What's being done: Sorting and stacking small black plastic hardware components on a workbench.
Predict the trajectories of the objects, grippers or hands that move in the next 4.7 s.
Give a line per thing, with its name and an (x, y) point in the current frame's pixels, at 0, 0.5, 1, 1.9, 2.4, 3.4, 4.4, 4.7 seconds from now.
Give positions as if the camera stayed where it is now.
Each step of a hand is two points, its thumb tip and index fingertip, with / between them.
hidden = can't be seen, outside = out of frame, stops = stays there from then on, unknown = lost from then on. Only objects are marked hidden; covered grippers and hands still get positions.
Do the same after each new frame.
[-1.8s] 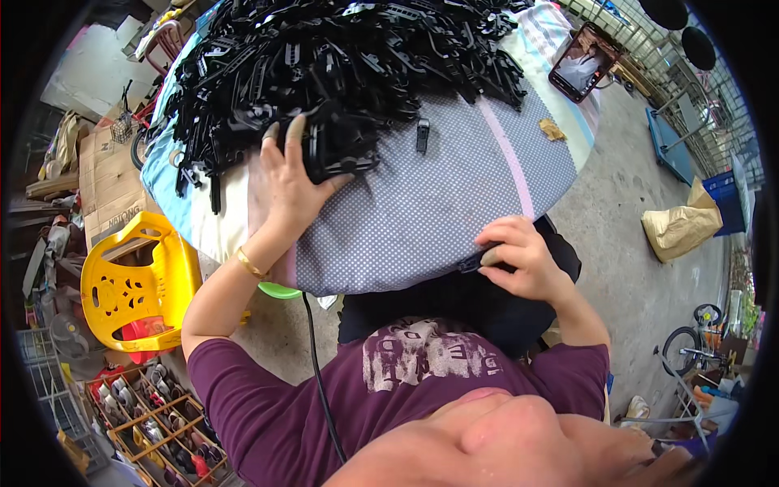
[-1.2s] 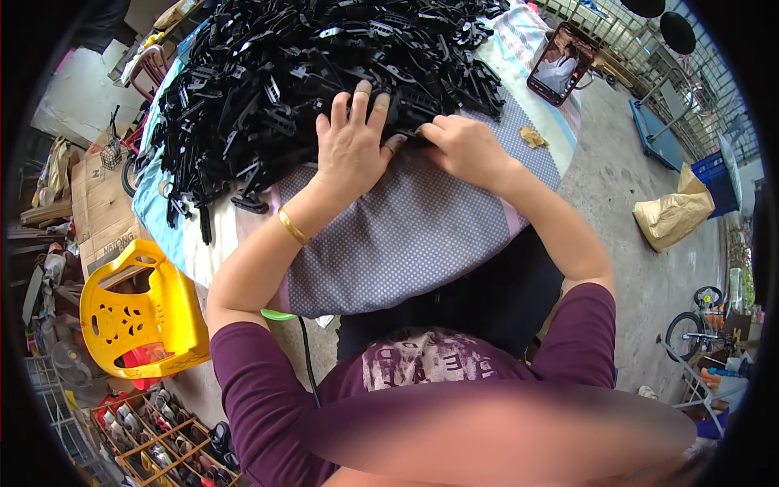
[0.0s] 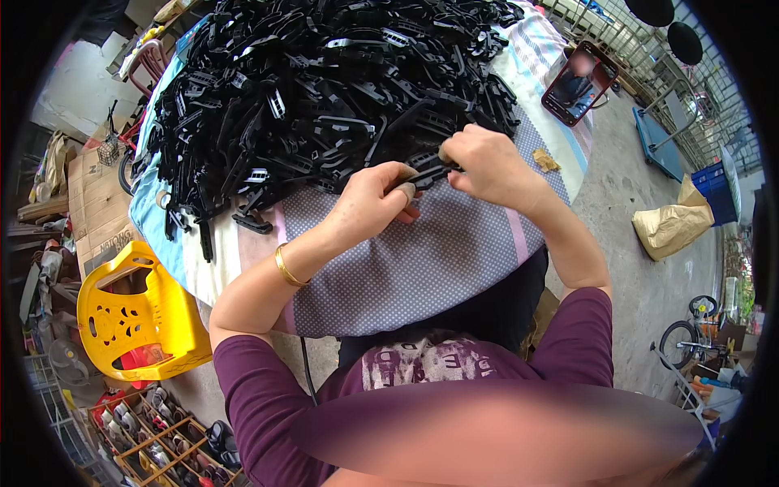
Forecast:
black plastic clip: (426, 168) (387, 138) (378, 148) (436, 217) (441, 253) stops
black plastic clip: hidden hidden hidden hidden hidden (416, 190) (372, 123) (381, 126)
left hand: (408, 188)/(418, 182) (369, 149)/(389, 126) (380, 164)/(381, 140) (422, 229)/(436, 200) (384, 192)/(388, 157) (407, 195)/(420, 177) (348, 114)/(368, 104) (354, 120)/(373, 110)
right hand: (453, 166)/(449, 150) (395, 130)/(396, 128) (392, 157)/(391, 133) (439, 119)/(428, 114) (452, 88)/(445, 72) (340, 68)/(320, 44) (417, 90)/(410, 70) (459, 72)/(454, 57)

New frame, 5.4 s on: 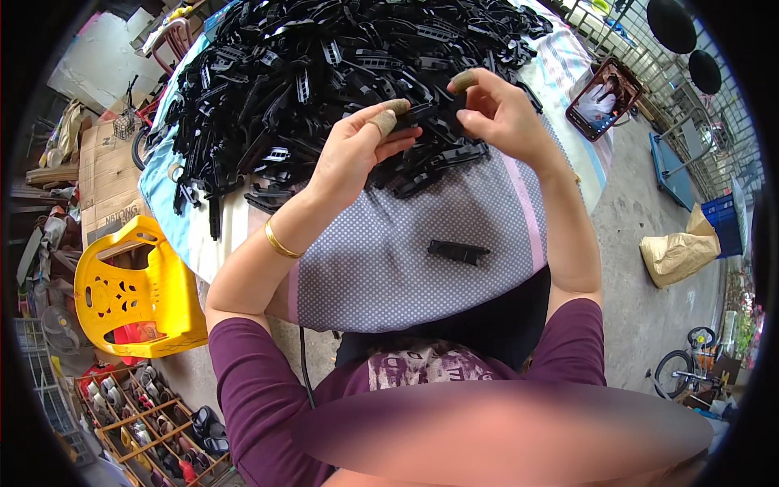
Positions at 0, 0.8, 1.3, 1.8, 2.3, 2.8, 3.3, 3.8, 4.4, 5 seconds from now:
black plastic clip: (411, 117) (427, 125) (417, 138) (452, 229) stops
black plastic clip: hidden hidden hidden hidden hidden (404, 129) (414, 127) (422, 141) (456, 245) (456, 245)
left hand: (387, 111)/(405, 104) (406, 136)/(403, 97) (424, 157)/(431, 119) (414, 200)/(413, 184) (420, 204)/(430, 192) (398, 133)/(408, 113) (407, 141)/(405, 102) (420, 157)/(427, 115) (452, 196)/(474, 172) (429, 163)/(444, 145)
right hand: (459, 116)/(454, 96) (422, 129)/(426, 97) (448, 119)/(438, 107) (454, 107)/(454, 97) (389, 30)/(395, 21) (412, 112)/(412, 108) (422, 140)/(428, 102) (437, 160)/(433, 127) (498, 39)/(501, 24) (459, 64)/(458, 47)

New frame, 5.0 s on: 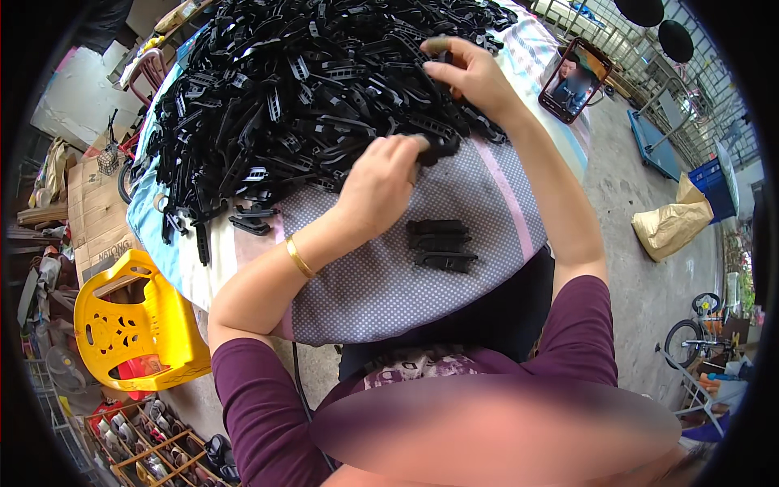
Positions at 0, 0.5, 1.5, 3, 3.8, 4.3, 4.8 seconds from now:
black plastic clip: (428, 150) (387, 106) (397, 131) (416, 256) stops
black plastic clip: hidden hidden hidden (400, 146) (408, 173) (384, 138) (388, 140)
left hand: (409, 166)/(422, 146) (369, 120)/(381, 108) (386, 136)/(384, 109) (397, 151)/(410, 147) (431, 196)/(413, 161) (389, 151)/(379, 117) (390, 151)/(392, 126)
right hand: (429, 64)/(427, 48) (410, 112)/(402, 88) (396, 136)/(400, 107) (432, 115)/(426, 98) (460, 55)/(474, 51) (400, 151)/(393, 124) (404, 153)/(393, 123)

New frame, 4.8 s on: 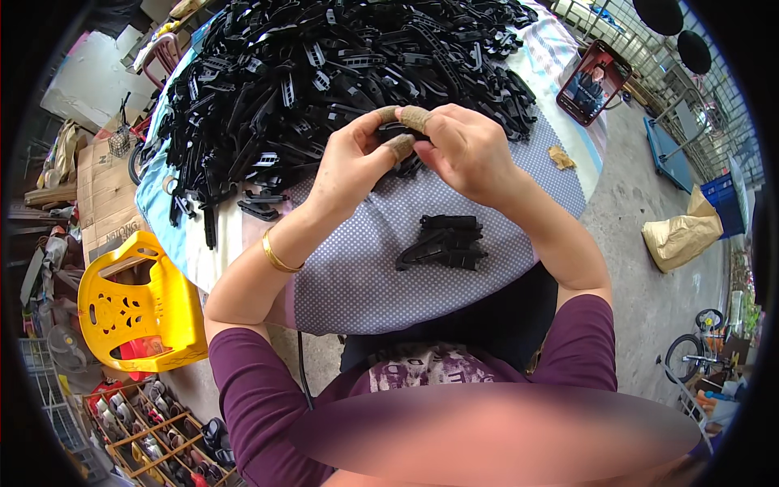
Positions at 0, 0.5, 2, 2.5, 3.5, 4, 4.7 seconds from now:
black plastic clip: (399, 131) (416, 132) (448, 204) stops
black plastic clip: hidden hidden (420, 138) (414, 110) (414, 132) (422, 147) (453, 226)
left hand: (401, 143)/(404, 117) (405, 145)/(407, 110) (405, 158)/(400, 147) (396, 127)/(403, 119) (403, 145)/(400, 123) (417, 166)/(415, 139) (398, 190)/(403, 163)
right hand: (415, 145)/(405, 114) (415, 157)/(407, 120) (467, 117)/(477, 101) (461, 99)/(444, 80) (426, 142)/(413, 114) (443, 139)/(434, 121) (507, 102)/(518, 96)

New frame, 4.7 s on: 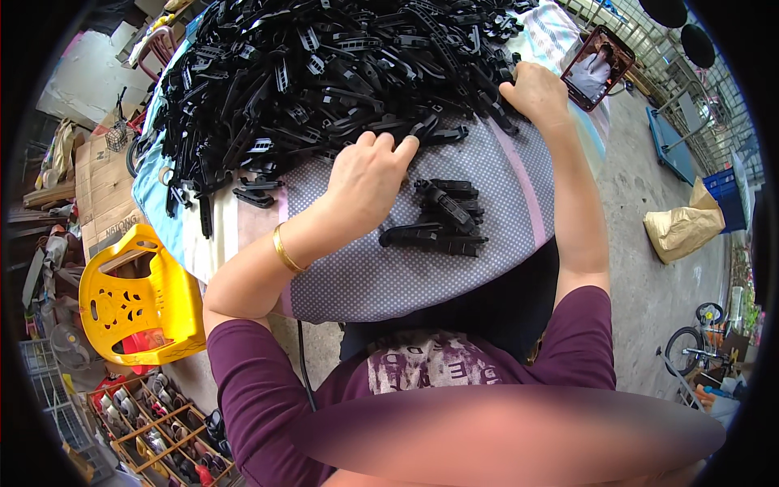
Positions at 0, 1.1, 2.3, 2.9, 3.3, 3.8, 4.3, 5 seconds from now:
black plastic clip: (420, 129) (418, 116) (500, 208) stops
black plastic clip: hidden hidden (453, 140) (412, 90) (420, 88) (428, 92) (432, 105) (479, 227)
black plastic clip: hidden hidden hidden (422, 140) (422, 140) (422, 140) (422, 140) (437, 152)
left hand: (396, 174)/(402, 147) (403, 127)/(406, 93) (437, 148)/(436, 133) (421, 105)/(406, 78) (417, 93)/(413, 73) (420, 103)/(422, 69) (424, 118)/(434, 87) (421, 159)/(425, 141)
right hand: (508, 86)/(520, 81) (417, 127)/(412, 92) (506, 63)/(506, 58) (438, 100)/(430, 80) (445, 100)/(434, 83) (439, 113)/(435, 71) (471, 75)/(459, 55) (503, 76)/(495, 62)

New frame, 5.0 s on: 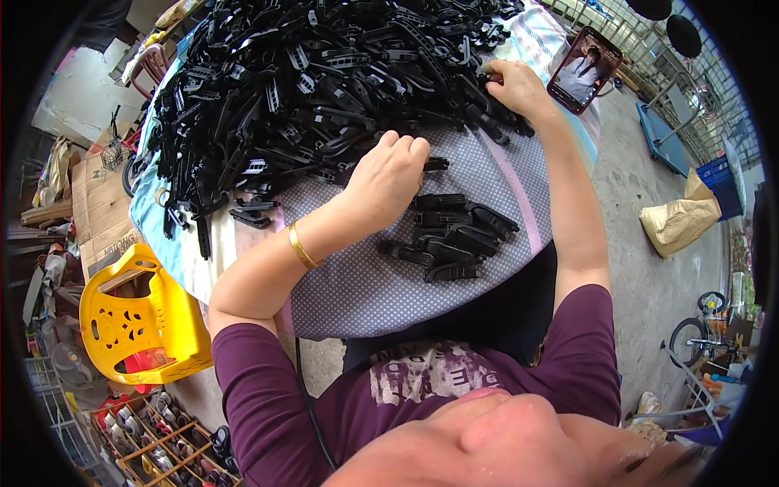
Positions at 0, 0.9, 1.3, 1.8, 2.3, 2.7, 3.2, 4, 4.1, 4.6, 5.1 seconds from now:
black plastic clip: (428, 164) (415, 112) (412, 110) (409, 116) (453, 201) stops
black plastic clip: hidden hidden hidden hidden hidden (445, 84) (415, 103) (405, 108) (407, 106) stops
left hand: (412, 173)/(416, 155) (395, 98)/(409, 102) (413, 120)/(412, 96) (416, 123)/(421, 104) (412, 156)/(404, 138) (370, 159)/(375, 149) (370, 121)/(378, 106) (389, 120)/(400, 88) (397, 116)/(401, 86) (402, 107)/(401, 87) (398, 102)/(402, 95)
right hand: (491, 83)/(482, 70) (431, 113)/(419, 101) (426, 122)/(417, 95) (439, 108)/(430, 92) (507, 96)/(514, 91) (457, 97)/(452, 78) (432, 118)/(426, 100) (422, 120)/(420, 101) (422, 121)/(419, 101) (413, 127)/(409, 94) (420, 120)/(416, 95)

